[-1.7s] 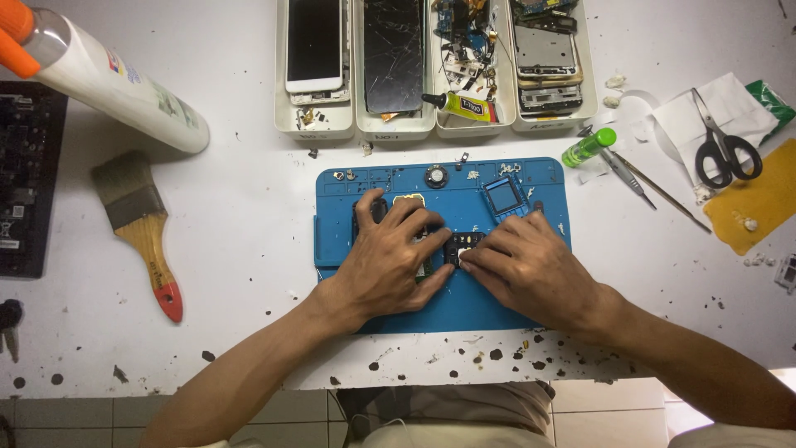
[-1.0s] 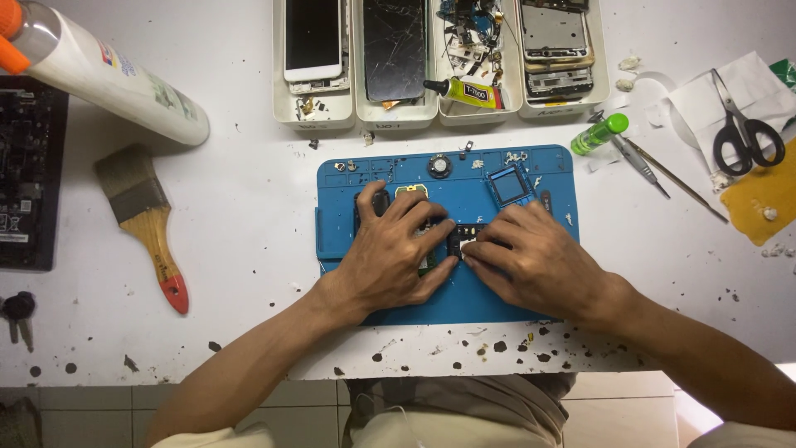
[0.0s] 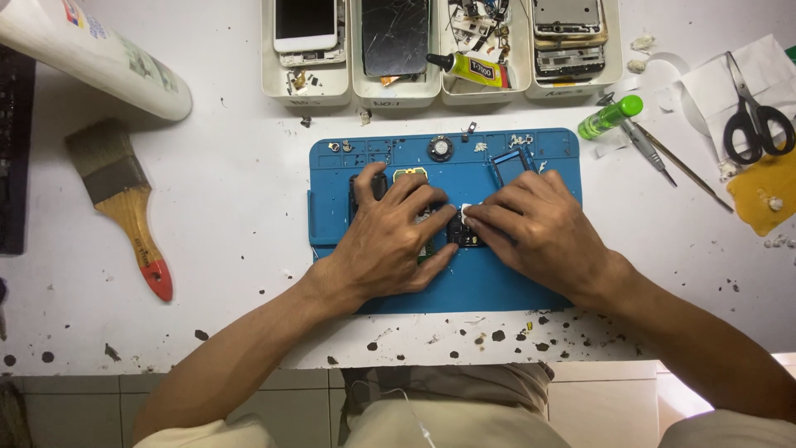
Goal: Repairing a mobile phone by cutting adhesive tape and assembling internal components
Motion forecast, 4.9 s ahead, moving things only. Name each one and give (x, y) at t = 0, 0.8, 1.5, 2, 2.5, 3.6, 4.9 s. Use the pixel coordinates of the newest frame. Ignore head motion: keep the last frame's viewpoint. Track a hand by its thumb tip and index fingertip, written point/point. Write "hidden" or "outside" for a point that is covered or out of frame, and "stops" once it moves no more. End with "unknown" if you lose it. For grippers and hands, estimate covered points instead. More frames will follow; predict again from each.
small white tissue wad: (466, 212) (465, 216) (465, 216) (464, 214) (465, 234) (468, 234) (468, 216)
right hand: (474, 221)/(472, 212) (471, 225)/(470, 218) (473, 225)/(470, 219) (472, 221)/(471, 216) (472, 239)/(470, 234) (472, 244)/(471, 238) (474, 229)/(475, 223)

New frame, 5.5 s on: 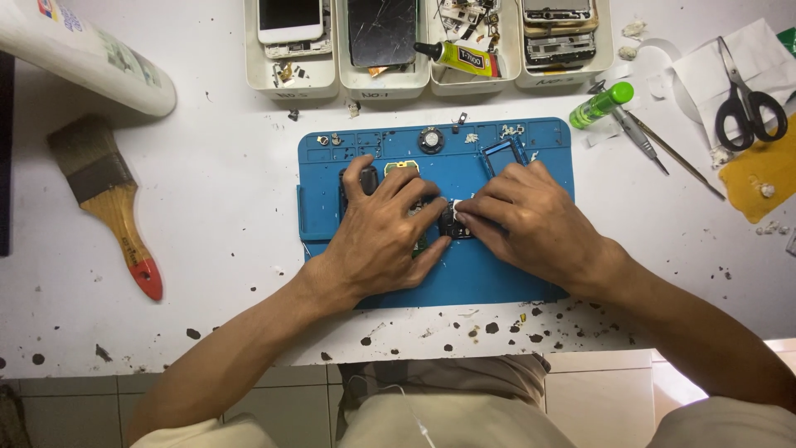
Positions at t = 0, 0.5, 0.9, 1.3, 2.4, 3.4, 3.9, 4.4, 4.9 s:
small white tissue wad: (456, 207) (463, 228) (459, 209) (456, 219) (457, 212) (459, 219) (460, 229) (462, 207) (463, 207)
left hand: (445, 235)/(442, 210) (449, 234)/(449, 222) stops
right hand: (463, 216)/(463, 210) (467, 236)/(468, 230) (467, 218)/(465, 211) (464, 223)/(465, 221) (464, 218)/(467, 216) (465, 223)/(466, 221) (466, 234)/(466, 233) (467, 215)/(470, 212) (469, 212)/(470, 210)

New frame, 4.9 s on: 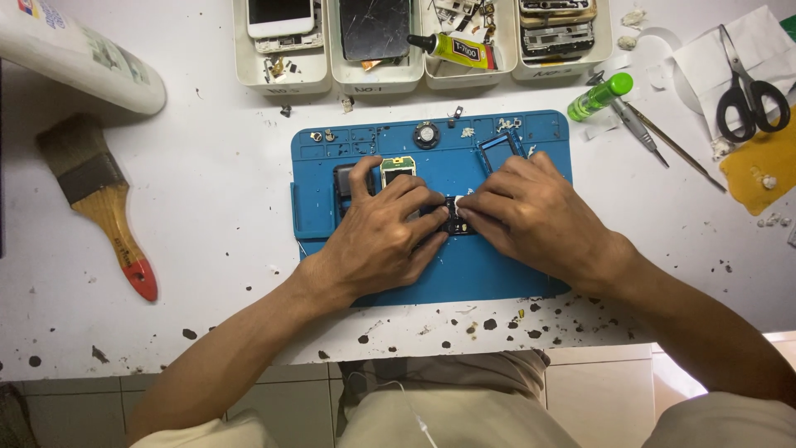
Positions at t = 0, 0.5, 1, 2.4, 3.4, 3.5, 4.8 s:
small white tissue wad: (459, 203) (455, 222) (457, 222) (453, 201) (461, 216) (460, 199) (467, 199)
right hand: (465, 209)/(467, 206) (461, 226)/(462, 223) (460, 232)/(462, 227) (461, 208)/(462, 204) (467, 223)/(469, 219) (467, 208)/(469, 203) (473, 205)/(472, 202)

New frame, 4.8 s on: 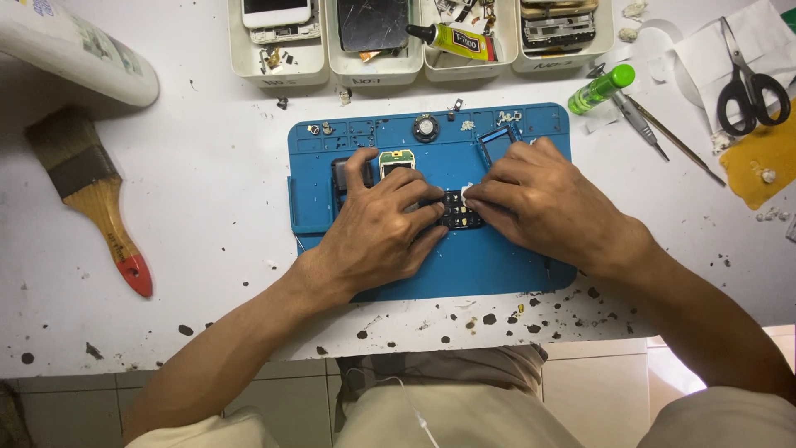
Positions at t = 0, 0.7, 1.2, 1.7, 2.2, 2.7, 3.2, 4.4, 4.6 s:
small white tissue wad: (466, 193) (464, 193) (466, 193) (467, 194) (460, 214) (462, 211) (462, 209) (461, 215) (462, 188)
right hand: (473, 199)/(472, 196) (469, 199)/(468, 196) (471, 200)/(472, 196) (473, 202)/(474, 198) (468, 220)/(467, 218) (467, 217)/(468, 215) (464, 216)/(467, 213) (466, 223)/(469, 220) (468, 199)/(468, 195)

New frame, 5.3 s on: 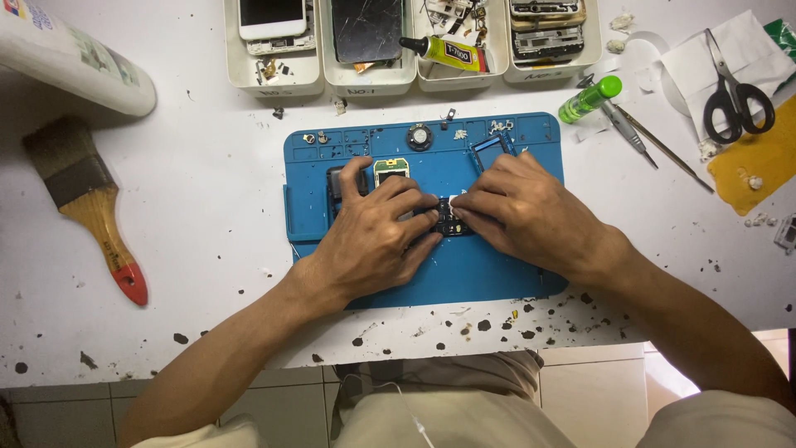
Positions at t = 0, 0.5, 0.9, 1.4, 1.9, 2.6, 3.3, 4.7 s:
small white tissue wad: (453, 202) (452, 208) (452, 229) (449, 230) (453, 233) (458, 232) (454, 229) (463, 222)
right hand: (460, 211)/(460, 207) (459, 216)/(461, 212) (457, 237)/(460, 234) (454, 236)/(454, 232) (459, 242)/(460, 240) (464, 239)/(464, 236) (460, 238)/(462, 235) (470, 228)/(470, 225)

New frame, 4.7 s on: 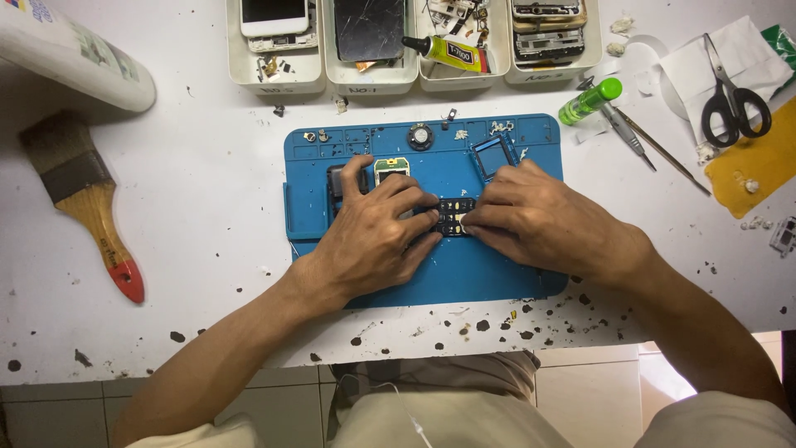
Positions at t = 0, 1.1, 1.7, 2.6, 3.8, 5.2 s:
small white tissue wad: (463, 221) (451, 201) (455, 201) (453, 204) (447, 201) (448, 200)
right hand: (470, 227)/(471, 225) (457, 209)/(458, 207) (461, 208)/(461, 204) (461, 210)/(462, 208) (453, 209)/(452, 205) (455, 207)/(456, 205)

